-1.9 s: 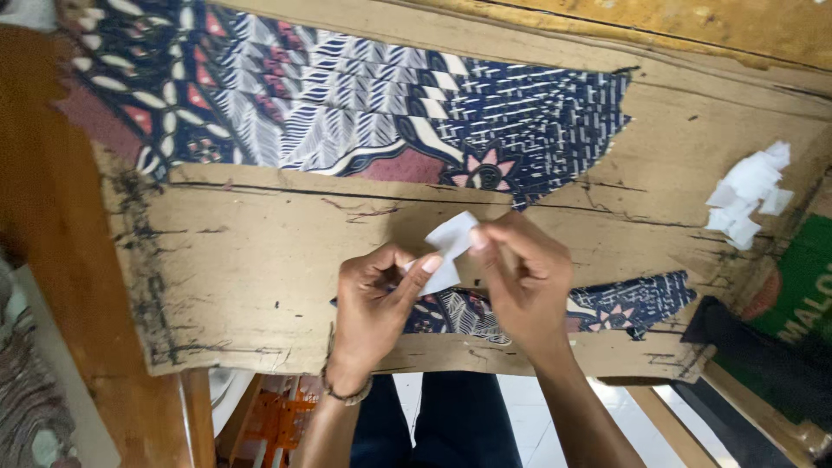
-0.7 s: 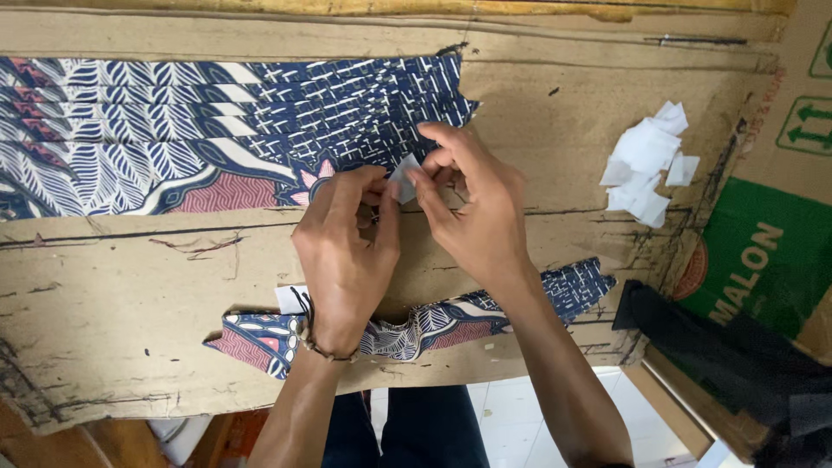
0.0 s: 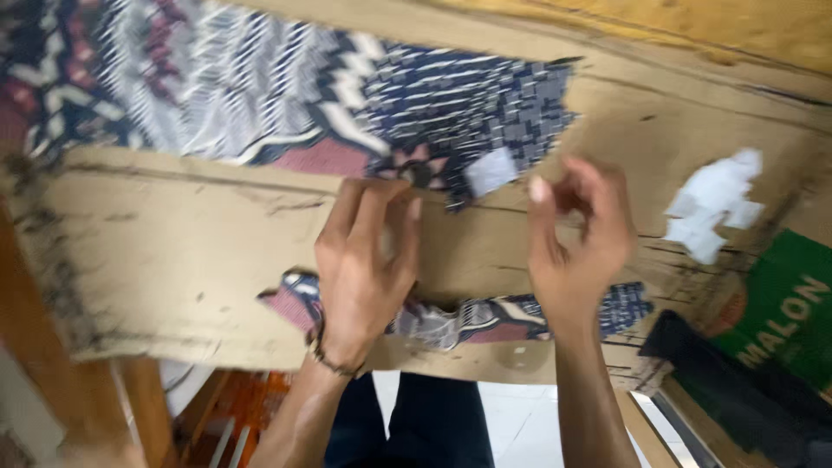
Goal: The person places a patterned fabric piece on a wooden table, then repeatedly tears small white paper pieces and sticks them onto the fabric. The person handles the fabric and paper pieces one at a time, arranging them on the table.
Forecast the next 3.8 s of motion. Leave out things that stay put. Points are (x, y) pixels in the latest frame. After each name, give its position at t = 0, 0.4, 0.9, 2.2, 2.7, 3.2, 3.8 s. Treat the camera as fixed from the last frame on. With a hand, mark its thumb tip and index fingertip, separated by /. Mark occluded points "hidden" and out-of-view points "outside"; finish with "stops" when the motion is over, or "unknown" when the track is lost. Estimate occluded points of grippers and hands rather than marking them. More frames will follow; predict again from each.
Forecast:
small white paper square: (351, 277) (348, 272) (246, 303) outside outside stops
navy patterned fabric strip: (449, 322) (449, 322) (449, 322) (449, 322) (397, 330) (435, 336) (424, 335)
left hand: (409, 214)/(402, 193) (334, 285)/(323, 263) (212, 301)/(221, 272) (21, 200)/outside (20, 223)/outside (207, 332)/(161, 304) (260, 376)/(215, 338)
right hand: (513, 195)/(535, 166) (357, 290)/(356, 265) (250, 312)/(198, 312) outside (149, 327)/(142, 295) (283, 350)/(290, 319) (306, 372)/(291, 353)

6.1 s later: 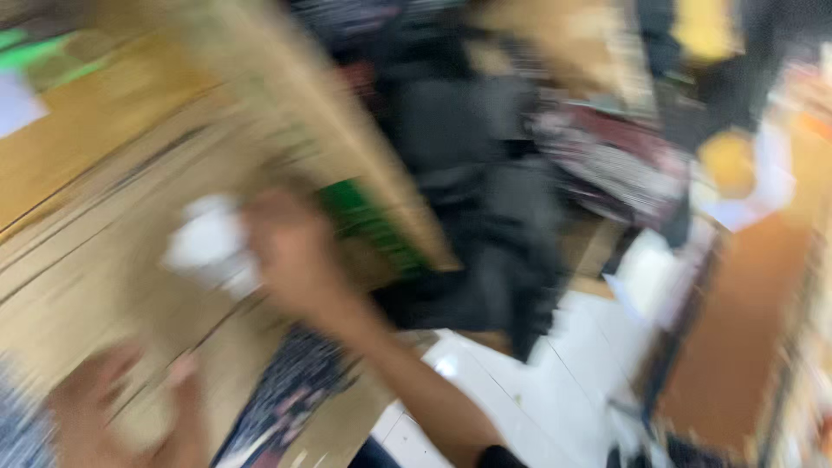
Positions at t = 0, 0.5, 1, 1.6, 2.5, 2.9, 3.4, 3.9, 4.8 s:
small white paper square: hidden hidden (149, 391) outside outside outside outside (46, 458) (46, 458)
right hand: (246, 237)/(248, 228) (246, 327)/(232, 315) (219, 411)/(198, 397) outside outside outside outside (172, 299)/(159, 271) (253, 279)/(252, 275)

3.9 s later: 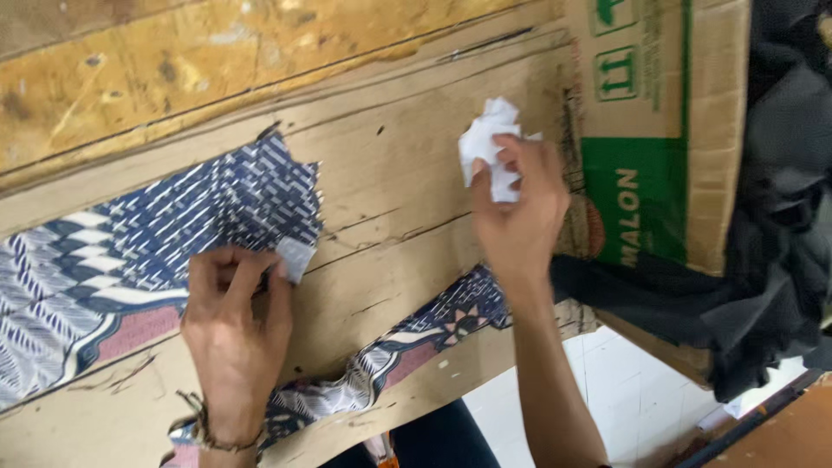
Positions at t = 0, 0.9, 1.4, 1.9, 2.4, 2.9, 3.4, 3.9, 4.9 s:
small white paper square: hidden (533, 187) (496, 210) (296, 328) outside outside outside outside outside
small white paper square: hidden hidden (501, 200) (418, 218) stops
navy patterned fabric strip: (358, 380) (358, 380) (358, 380) (358, 380) (358, 380) (358, 380) (358, 380) (335, 395) (373, 415)
left hand: (280, 271)/(272, 260) (537, 206)/(516, 157) (480, 210)/(482, 218) (299, 340)/(317, 321) outside outside outside outside outside
right hand: (476, 170)/(493, 140) (548, 186)/(551, 181) (532, 198)/(529, 195) (309, 351)/(301, 357) outside outside outside outside/(189, 437) (399, 442)/(350, 407)

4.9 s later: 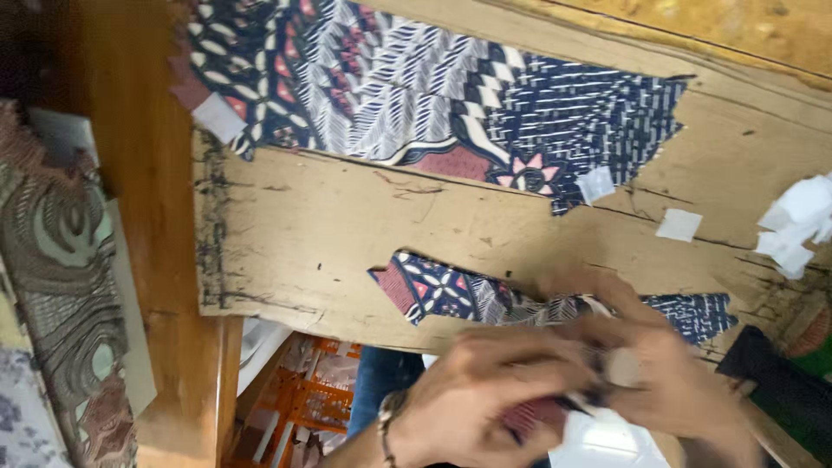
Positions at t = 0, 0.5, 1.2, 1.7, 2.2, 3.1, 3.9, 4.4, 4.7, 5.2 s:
small white paper square: (679, 225) (679, 225) (679, 225) (685, 242) (632, 247) (600, 229) (592, 200) (591, 199) (605, 208) (605, 198)
navy patterned fabric strip: (578, 351) (437, 193) (405, 153) stops
navy patterned fabric strip: (520, 309) (520, 309) (520, 309) (554, 324) (538, 314) (531, 298) stops
left hand: (537, 402)/(559, 383) (229, 133)/(236, 132) (291, 156)/(256, 131) (472, 298)/(465, 270) (438, 294)/(429, 280) (609, 231)/(605, 230) (590, 238)/(608, 199) (585, 238)/(598, 201) (609, 248)/(614, 210) (650, 262)/(656, 218)
right hand: (581, 387)/(559, 331) (646, 270)/(649, 249) (710, 242)/(759, 225) (717, 256)/(732, 257) (660, 264)/(683, 256) (623, 229)/(623, 223) (619, 203)/(623, 196) (613, 196)/(624, 184) (759, 216)/(793, 208) outside

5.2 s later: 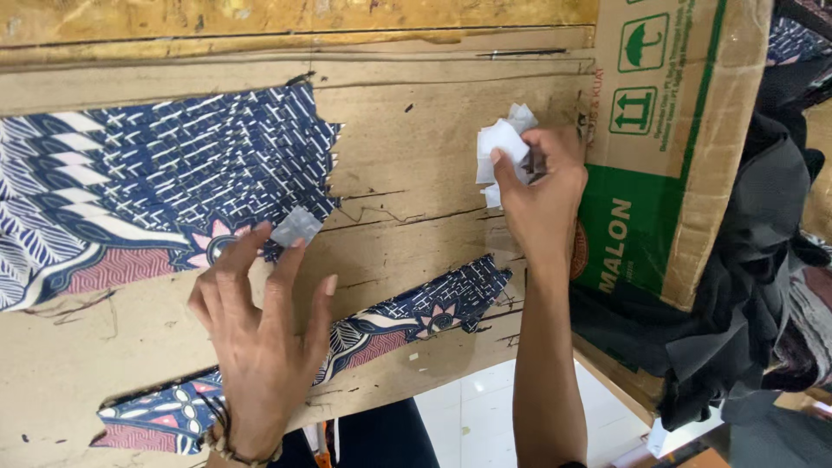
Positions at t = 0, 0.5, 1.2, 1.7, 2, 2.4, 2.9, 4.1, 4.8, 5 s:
small bunch of white paper squares: (504, 146) (433, 268) (40, 406) outside outside outside outside hidden outside outside
navy patterned fabric strip: (341, 344) (341, 344) (341, 344) (341, 344) (341, 344) (341, 344) (341, 344) (316, 350) (224, 411) (313, 420)
left hand: (330, 279)/(296, 241) (422, 289)/(415, 231) (55, 382)/(82, 385) outside outside outside outside outside outside outside
right hand: (495, 153)/(520, 144) (433, 286)/(435, 268) (13, 428)/outside outside outside outside outside (150, 451)/(124, 430) outside (323, 441)/(294, 428)

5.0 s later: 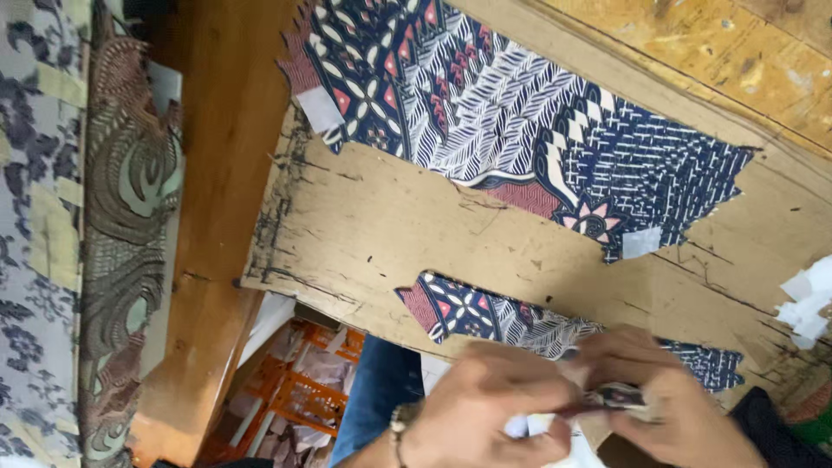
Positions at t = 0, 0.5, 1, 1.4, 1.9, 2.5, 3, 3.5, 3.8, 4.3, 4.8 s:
small white paper square: hidden hidden hidden hidden (636, 343) (658, 267) (659, 263) (666, 233) (666, 233) (648, 231) (647, 228)
small bunch of white paper squares: (526, 425) (254, 183) (252, 180) (546, 308) (606, 326) (607, 278) (600, 278) (541, 266) (497, 261) (530, 262) (586, 261)
navy patterned fabric strip: (598, 396) (469, 214) (480, 190) stops
left hand: (549, 420)/(541, 415) (286, 156)/(297, 161) (287, 149)/(278, 146) (558, 299)/(565, 265) (639, 346)/(633, 307) (622, 271)/(621, 277) (619, 275)/(612, 276) (558, 265)/(555, 265) (512, 261)/(511, 263) (535, 261)/(544, 256) (600, 264)/(593, 263)
right hand: (607, 417)/(596, 392) (664, 300)/(665, 293) (687, 270)/(727, 251) (672, 324)/(700, 307) (657, 342)/(650, 341) (677, 272)/(680, 269) (672, 268)/(683, 268) (687, 265)/(721, 256) (566, 256)/(583, 233) (640, 231)/(662, 229) (658, 229)/(680, 218)

